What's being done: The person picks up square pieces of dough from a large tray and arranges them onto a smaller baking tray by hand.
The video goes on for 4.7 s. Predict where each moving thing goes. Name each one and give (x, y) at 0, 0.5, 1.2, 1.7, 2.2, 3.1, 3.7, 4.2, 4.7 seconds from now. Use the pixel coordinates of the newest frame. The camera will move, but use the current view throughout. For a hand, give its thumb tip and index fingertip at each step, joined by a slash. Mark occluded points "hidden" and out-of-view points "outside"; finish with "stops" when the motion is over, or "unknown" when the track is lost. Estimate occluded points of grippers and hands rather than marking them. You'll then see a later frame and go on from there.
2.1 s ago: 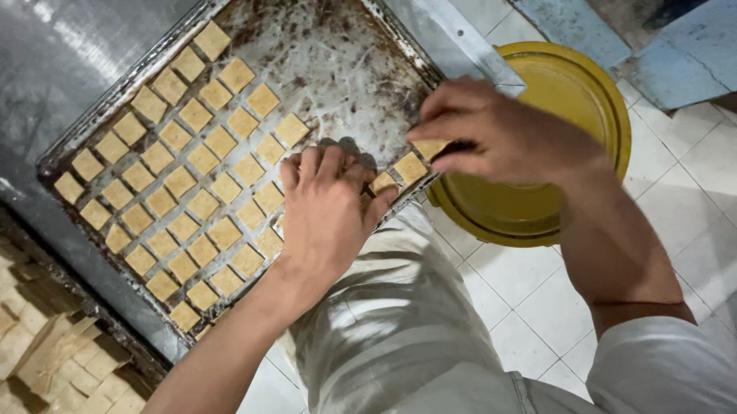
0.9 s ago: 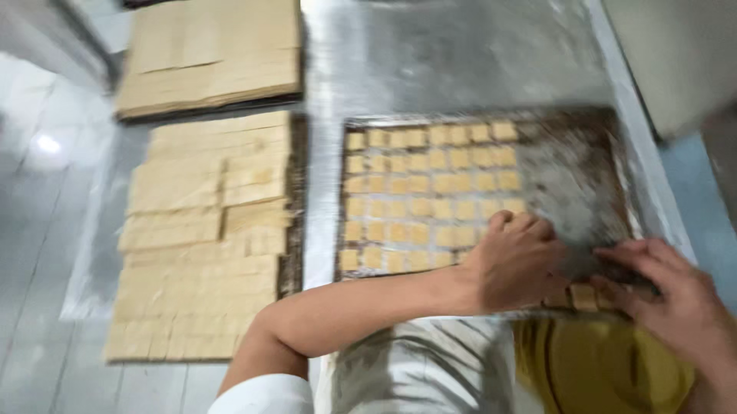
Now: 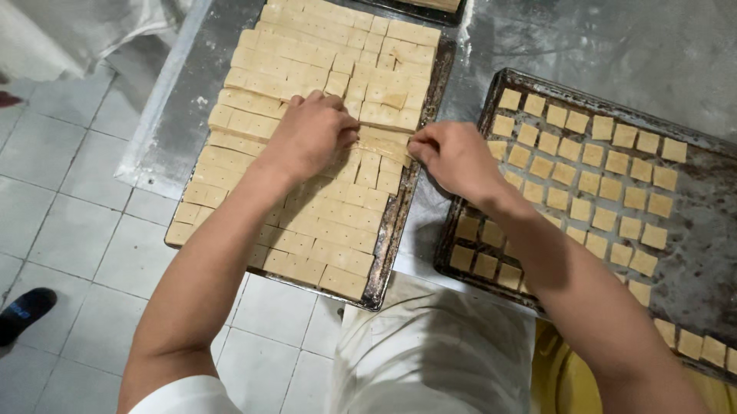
square dough piece: (391, 144) (388, 145) (388, 142) (390, 147) (391, 147) (586, 153) outside outside outside
square dough piece: hidden hidden (359, 137) (362, 143) (373, 141) (478, 154) outside stops
left hand: (355, 138)/(354, 133) (359, 141)/(362, 132) (347, 149)/(346, 145) (348, 148)/(346, 152) (364, 150)/(365, 143) (470, 154)/(462, 147) outside outside outside
right hand: (409, 149)/(411, 149) (404, 154)/(410, 153) (414, 155)/(406, 143) (405, 144)/(406, 146) (390, 155)/(399, 158) (601, 159)/(596, 156) outside outside outside

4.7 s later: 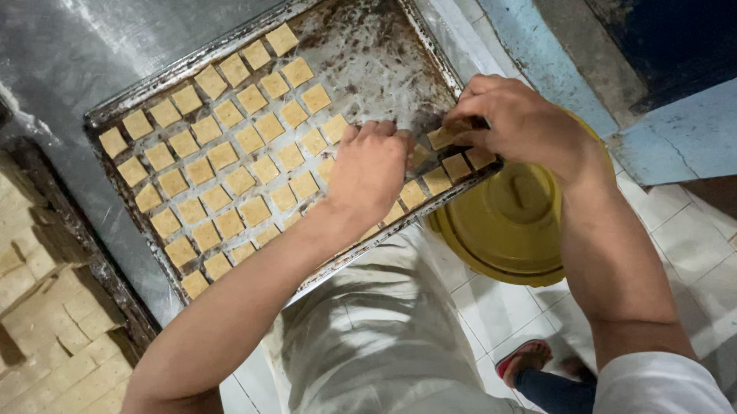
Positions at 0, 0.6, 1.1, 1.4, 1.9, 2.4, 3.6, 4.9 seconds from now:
square dough piece: (442, 137) (391, 166) (392, 171) (396, 168) (401, 163) stops
square dough piece: (417, 155) (287, 151) (302, 174) outside outside hidden hidden hidden
square dough piece: hidden hidden hidden hidden hidden hidden outside (384, 121)
square dough piece: hidden hidden hidden hidden hidden hidden outside (47, 234)
left hand: (404, 161)/(403, 151) (253, 167)/(260, 170) (274, 188)/(285, 173) outside outside outside outside (14, 248)/(17, 234)
right hand: (460, 143)/(447, 121) (396, 173)/(382, 157) (385, 187)/(366, 162) (383, 188)/(388, 176) outside outside outside (379, 121)/(382, 115)

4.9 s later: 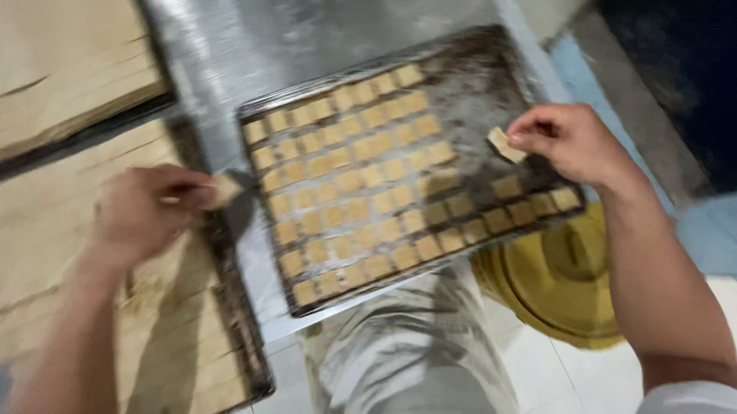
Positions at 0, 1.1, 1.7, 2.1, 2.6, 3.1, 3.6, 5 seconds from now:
square dough piece: (507, 187) (507, 187) (507, 187) (507, 187) (517, 187) hidden hidden (490, 193)
square dough piece: (506, 145) (533, 143) (543, 154) (517, 156) (539, 149) stops
square dough piece: (223, 190) (482, 174) (518, 164) (517, 156) stops
left hand: (207, 193)/(208, 184) (496, 162)/(495, 154) (535, 149)/(526, 134) (498, 173)/(490, 161) (485, 170)/(472, 158) (433, 159)/(416, 143) (130, 230)/(141, 228) (78, 196)/(77, 188)
right hand: (513, 140)/(513, 137) (532, 151)/(530, 124) (557, 161)/(554, 133) (540, 163)/(532, 144) (535, 193)/(531, 170) (518, 200)/(512, 186) (311, 202)/(310, 193) (162, 210)/(175, 214)

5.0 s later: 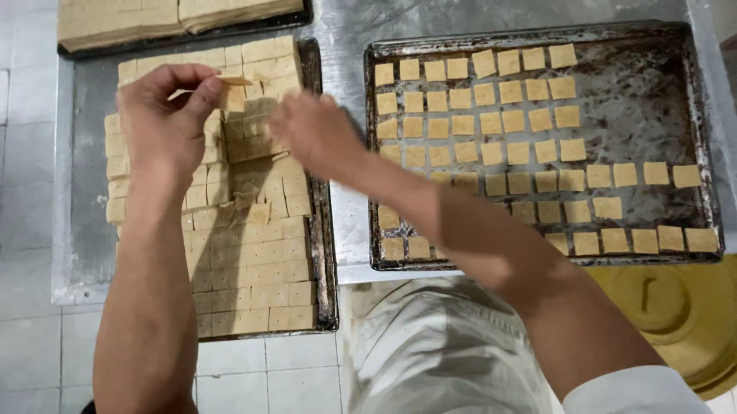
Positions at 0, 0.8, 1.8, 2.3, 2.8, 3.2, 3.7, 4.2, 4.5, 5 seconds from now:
square dough piece: (234, 82) (308, 120) (619, 138) (602, 139) (630, 136) (653, 133) stops
square dough piece: (274, 132) (357, 83) (668, 134) (671, 140) (684, 137) (680, 138) hidden hidden hidden hidden
left hand: (214, 85)/(214, 77) (316, 99)/(313, 93) (644, 126)/(646, 118) (634, 153)/(634, 121) (693, 153)/(687, 124) (659, 152)/(652, 130) (650, 119)/(647, 68) (252, 110)/(261, 95) (239, 125)/(248, 123) (243, 120)/(250, 118)
right hand: (276, 123)/(284, 132) (362, 73)/(363, 74) (694, 136)/(699, 114) (664, 158)/(659, 127) (698, 159)/(700, 129) (698, 156)/(702, 124) (665, 138)/(671, 118) (418, 114)/(418, 104) (283, 105)/(284, 101) (275, 116)/(283, 110)

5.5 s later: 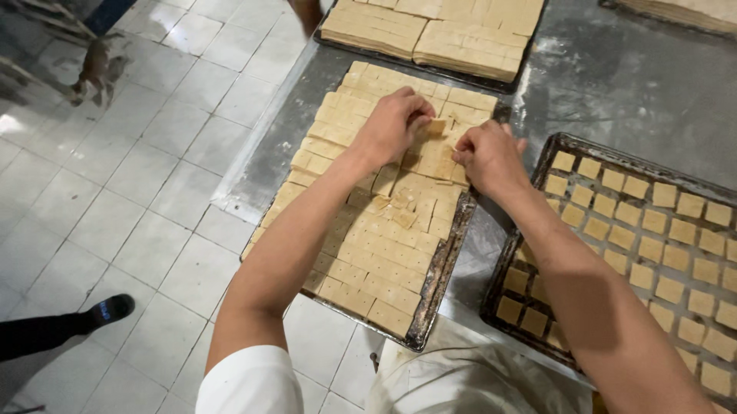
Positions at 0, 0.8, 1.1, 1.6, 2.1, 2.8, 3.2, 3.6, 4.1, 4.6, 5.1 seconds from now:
square dough piece: (434, 128) (520, 165) (715, 244) outside outside hidden hidden hidden hidden hidden hidden
square dough piece: (451, 163) (610, 142) outside outside outside outside stops
square dough piece: hidden hidden hidden hidden hidden hidden hidden hidden hidden (414, 146) (572, 187)
square dough piece: hidden hidden hidden hidden hidden hidden hidden hidden (435, 176) (433, 173) (635, 250)
left hand: (427, 119)/(429, 116) (524, 149)/(522, 148) (712, 233)/(718, 233) outside outside outside (574, 192)/(569, 166) (443, 134)/(446, 127) (399, 167)/(405, 173) (406, 143)/(412, 137) (565, 182)/(569, 167)
right hand: (453, 157)/(462, 155) (639, 138)/(646, 144) outside outside outside outside outside (638, 202)/(637, 193) (439, 164)/(442, 162) (429, 183)/(435, 181) (681, 225)/(666, 234)

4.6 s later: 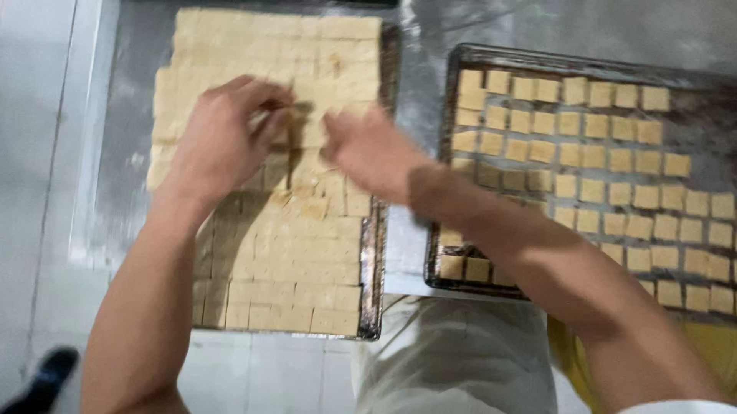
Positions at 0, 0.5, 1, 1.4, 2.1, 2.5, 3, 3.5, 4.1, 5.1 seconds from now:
square dough piece: (293, 120) (488, 121) outside outside outside outside hidden hidden hidden hidden
square dough piece: (330, 144) (564, 169) outside outside outside outside hidden hidden hidden hidden
left hand: (280, 120)/(284, 110) (480, 120)/(480, 98) outside outside outside outside outside outside outside (374, 28)/(363, 38)
right hand: (329, 159)/(336, 153) (606, 134)/(591, 146) outside outside outside outside outside (713, 214)/(718, 175) outside (659, 137)/(667, 118)

